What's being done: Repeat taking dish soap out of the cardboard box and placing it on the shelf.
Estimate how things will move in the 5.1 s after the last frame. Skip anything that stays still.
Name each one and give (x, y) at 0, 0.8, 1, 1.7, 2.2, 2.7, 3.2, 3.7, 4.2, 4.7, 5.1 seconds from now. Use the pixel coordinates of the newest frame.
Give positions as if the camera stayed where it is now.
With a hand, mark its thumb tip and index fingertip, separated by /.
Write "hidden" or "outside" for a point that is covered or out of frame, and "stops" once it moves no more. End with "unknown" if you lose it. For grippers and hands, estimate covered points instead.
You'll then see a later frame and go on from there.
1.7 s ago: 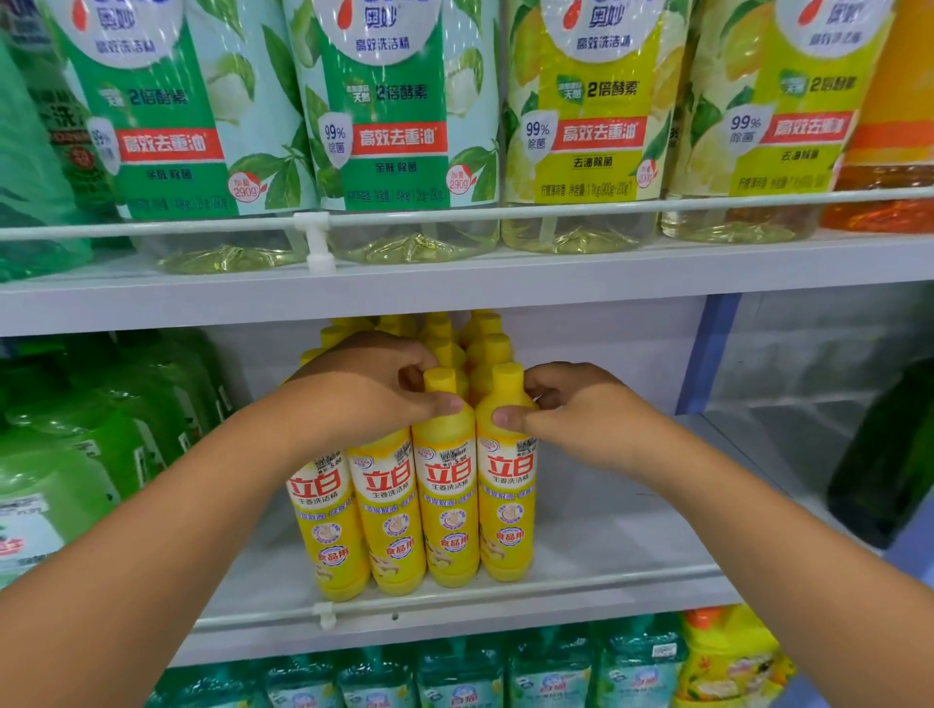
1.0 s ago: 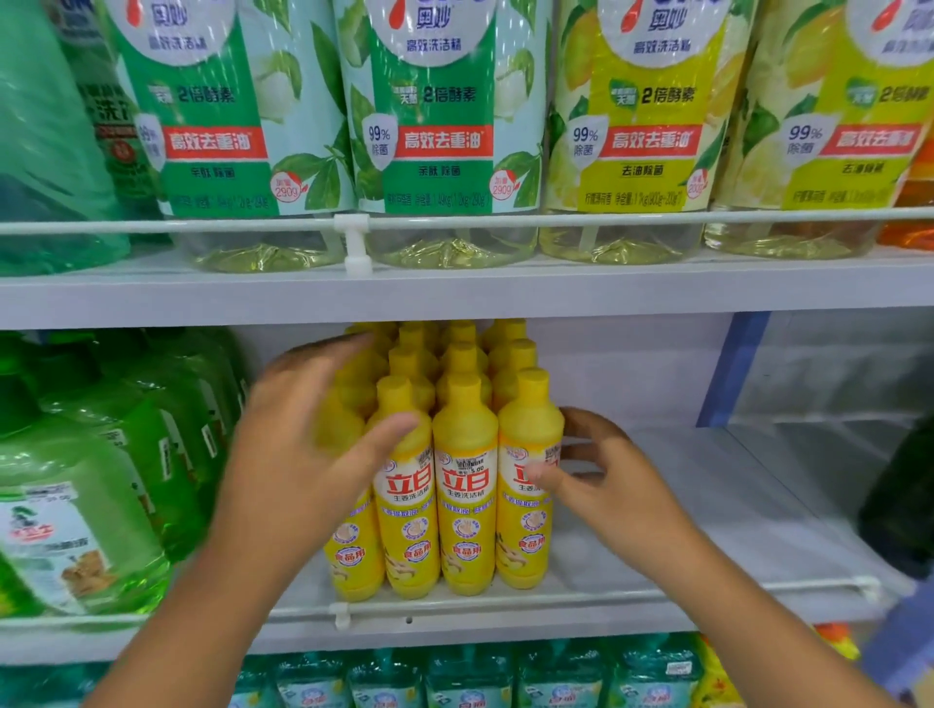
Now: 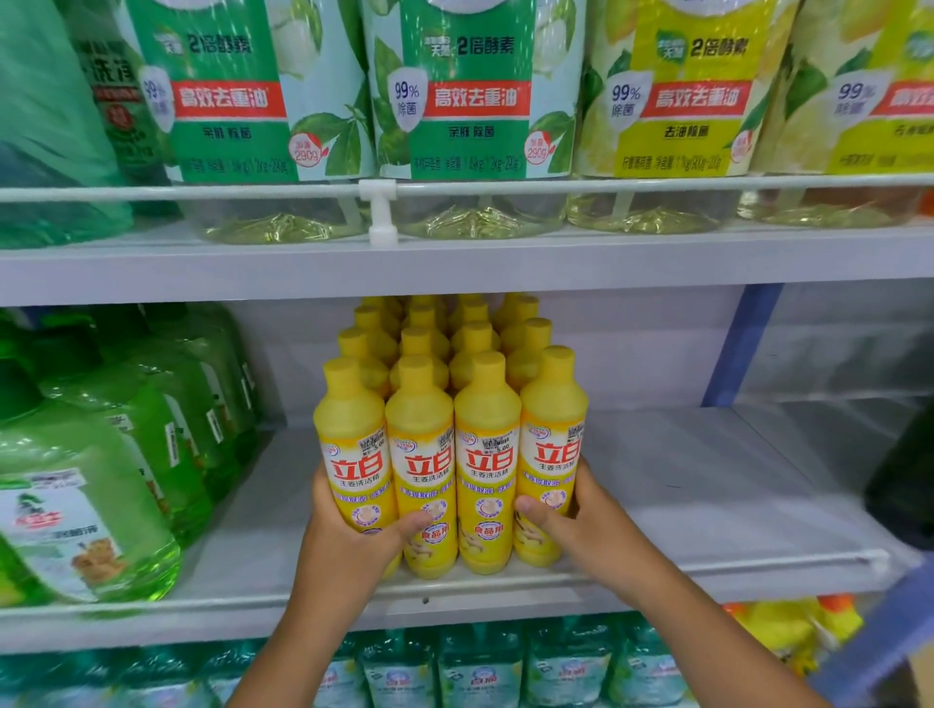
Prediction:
left hand: (435, 517)/(370, 454) (404, 553)/(342, 464) (434, 635)/(384, 527) outside outside outside outside outside outside outside outside
right hand: (516, 500)/(531, 440) (516, 553)/(536, 480) (594, 654)/(627, 555) unknown

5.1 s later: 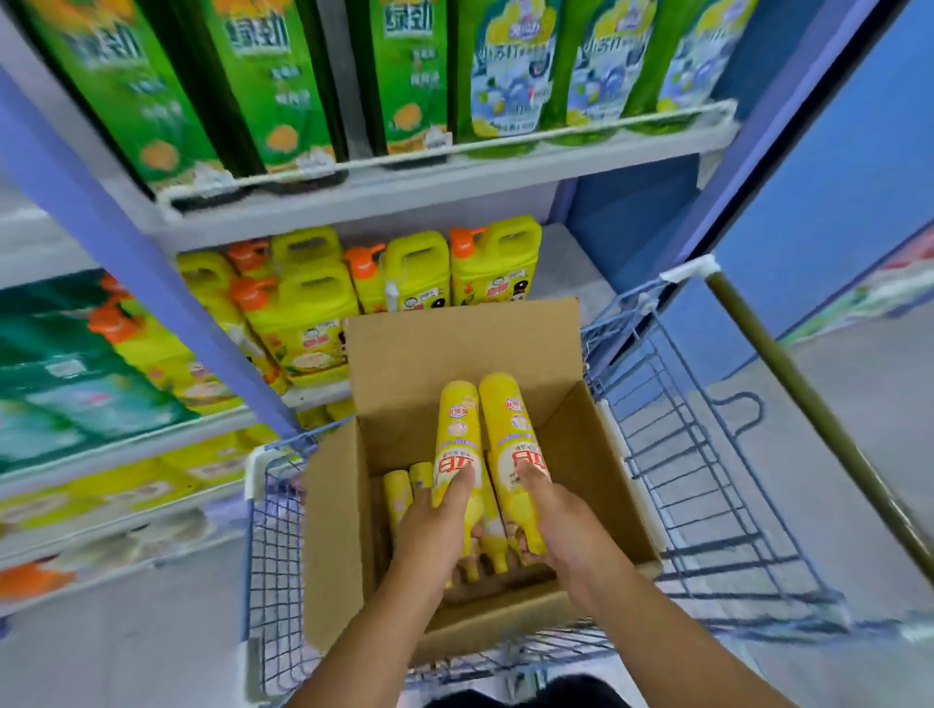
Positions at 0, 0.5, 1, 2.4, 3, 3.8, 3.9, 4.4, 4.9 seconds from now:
yellow dish soap bottle: (457, 461) (429, 491) outside outside outside outside outside outside outside
yellow dish soap bottle: (514, 455) (522, 464) (241, 561) outside outside outside outside outside outside
left hand: (469, 458)/(469, 487) (437, 509)/(455, 526) outside outside outside outside outside outside outside
right hand: (517, 458)/(506, 487) (571, 502)/(517, 520) (229, 672)/outside outside outside outside outside outside outside

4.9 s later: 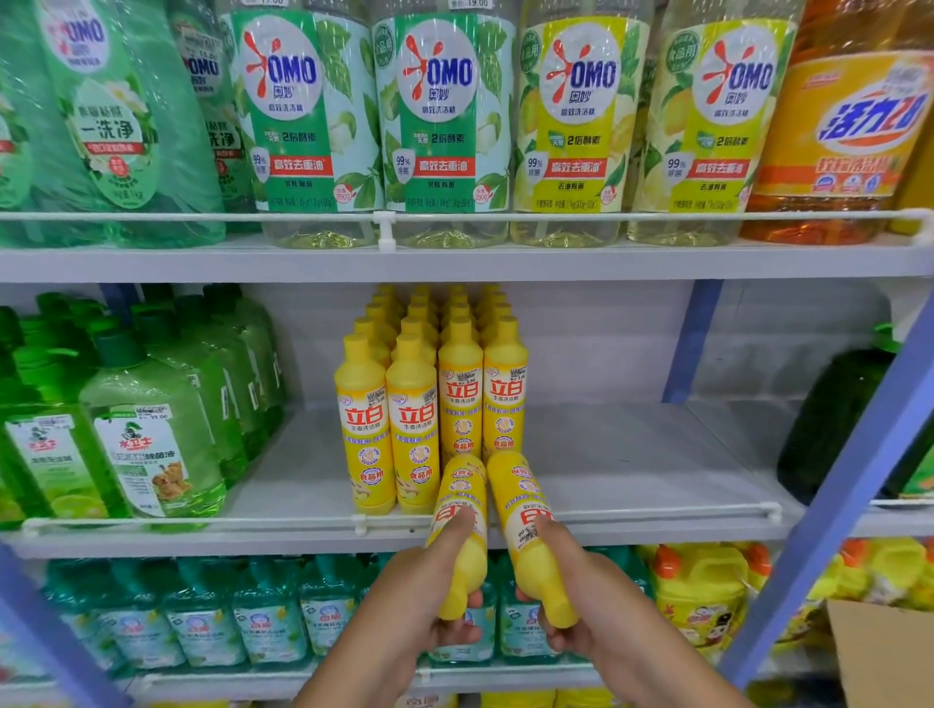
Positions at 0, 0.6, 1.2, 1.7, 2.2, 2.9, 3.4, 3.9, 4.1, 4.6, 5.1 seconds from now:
yellow dish soap bottle: (460, 530) (443, 475) (458, 437) stops
yellow dish soap bottle: (527, 530) (532, 484) (512, 426) (512, 417) (507, 419) stops
left hand: (468, 499)/(477, 560) (476, 452)/(457, 449) (480, 349)/(450, 359) (486, 345)/(464, 331) (477, 349)/(465, 332) (475, 355)/(461, 349) (481, 349)/(457, 346) (478, 357)/(454, 353) (476, 357)/(461, 353) (476, 358)/(462, 349) (435, 336)/(422, 286)
right hand: (535, 510)/(518, 574) (504, 468)/(515, 460) (492, 344)/(533, 379) (489, 344)/(519, 344) (491, 349)/(511, 343) (493, 358)/(504, 350) (490, 357)/(504, 349) (491, 357)/(507, 353) (493, 354)/(502, 350) (492, 357)/(505, 348) (512, 353)/(526, 333)

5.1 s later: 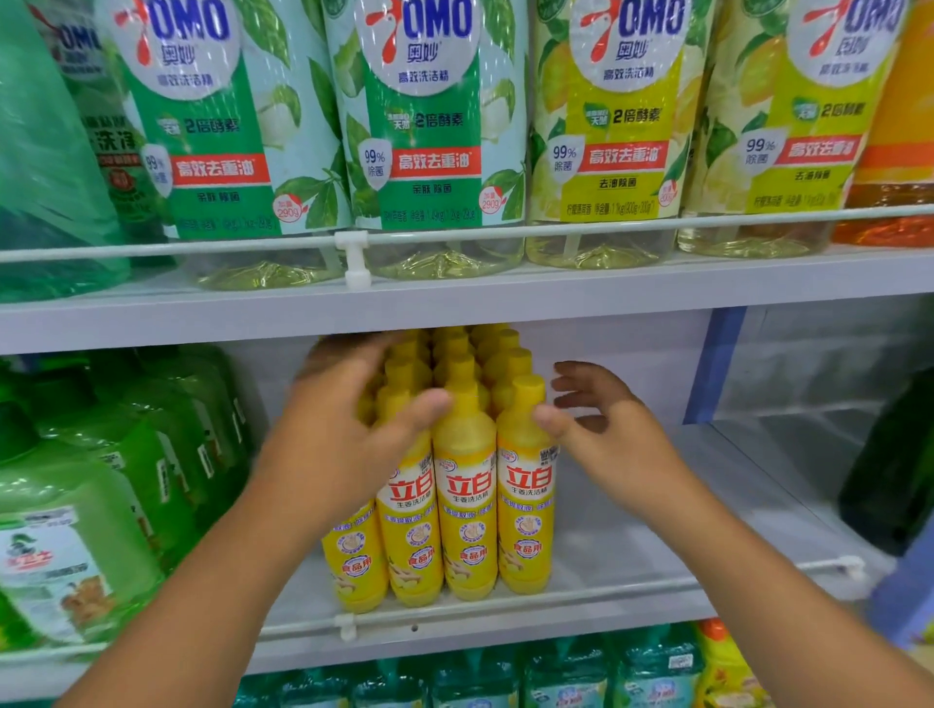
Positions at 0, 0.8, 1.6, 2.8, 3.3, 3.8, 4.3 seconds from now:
left hand: (434, 399)/(411, 326) (306, 444)/(373, 447) (287, 472)/(327, 444) outside outside outside outside
right hand: (536, 406)/(547, 373) (555, 423)/(502, 437) (567, 450)/(524, 459) outside outside outside outside

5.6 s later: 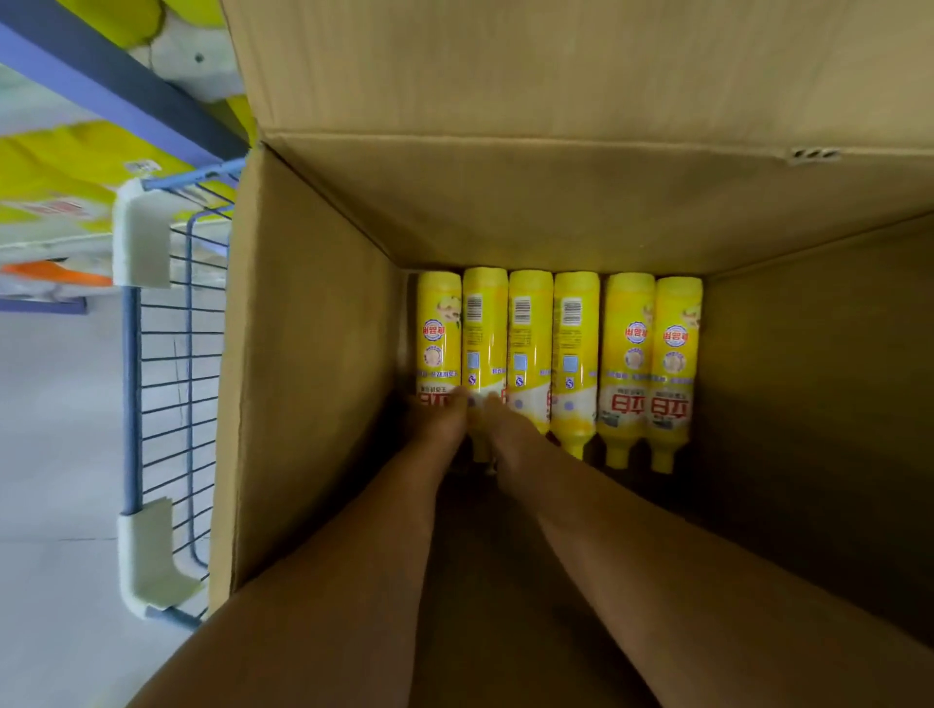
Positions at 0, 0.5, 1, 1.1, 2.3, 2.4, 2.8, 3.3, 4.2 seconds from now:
yellow dish soap bottle: (438, 358) (441, 371) (457, 405) (454, 416) hidden hidden hidden hidden hidden
yellow dish soap bottle: (485, 355) (492, 377) (528, 463) (543, 499) hidden hidden hidden hidden hidden
left hand: (466, 389)/(435, 395) (472, 382)/(450, 403) (463, 448)/(445, 477) (444, 485)/(428, 496) unknown
right hand: (469, 401)/(483, 414) (489, 376)/(485, 414) (511, 483)/(538, 497) (519, 531)/(558, 536) unknown

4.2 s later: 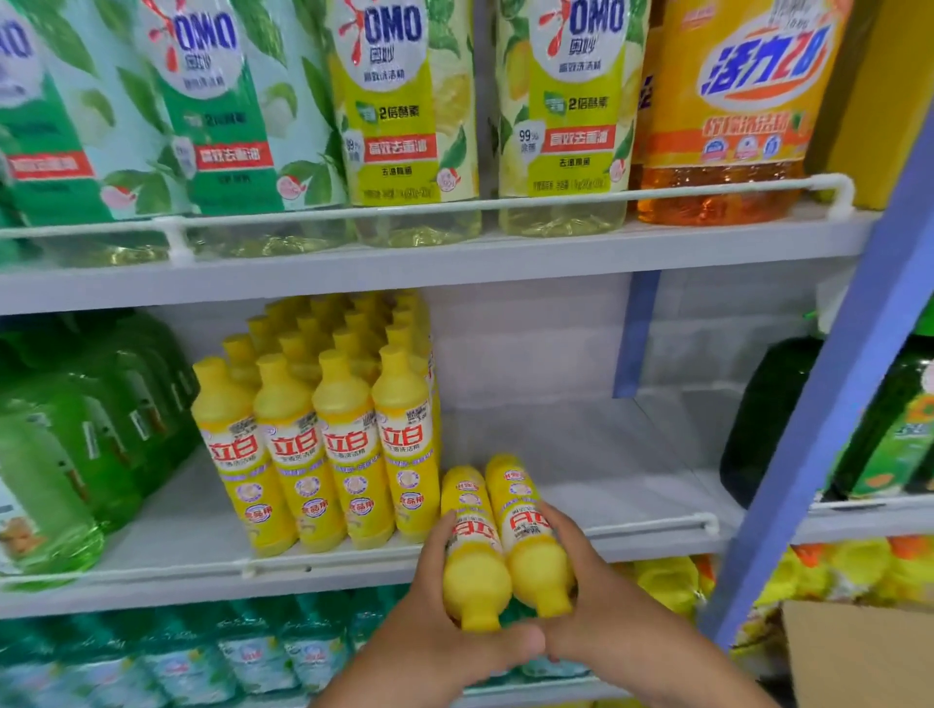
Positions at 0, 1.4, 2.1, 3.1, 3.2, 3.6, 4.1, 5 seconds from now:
yellow dish soap bottle: (473, 546) (456, 445) (456, 443) (459, 443) (459, 442) (457, 442) (457, 441) (467, 444)
yellow dish soap bottle: (527, 534) (512, 443) (510, 440) (512, 440) (512, 439) (511, 437) (508, 435) (516, 436)
left hand: (545, 640)/(470, 506) (481, 354)/(460, 334) (470, 356)/(461, 353) (470, 367)/(445, 361) (468, 366)/(453, 356) (467, 369)/(457, 356) (472, 364)/(458, 350) (457, 403)/(442, 338)
right hand: (504, 643)/(514, 494) (482, 364)/(537, 375) (494, 363)/(518, 362) (494, 357)/(510, 344) (504, 358)/(500, 340) (494, 355)/(505, 350) (496, 353)/(503, 351) (503, 391)/(509, 375)

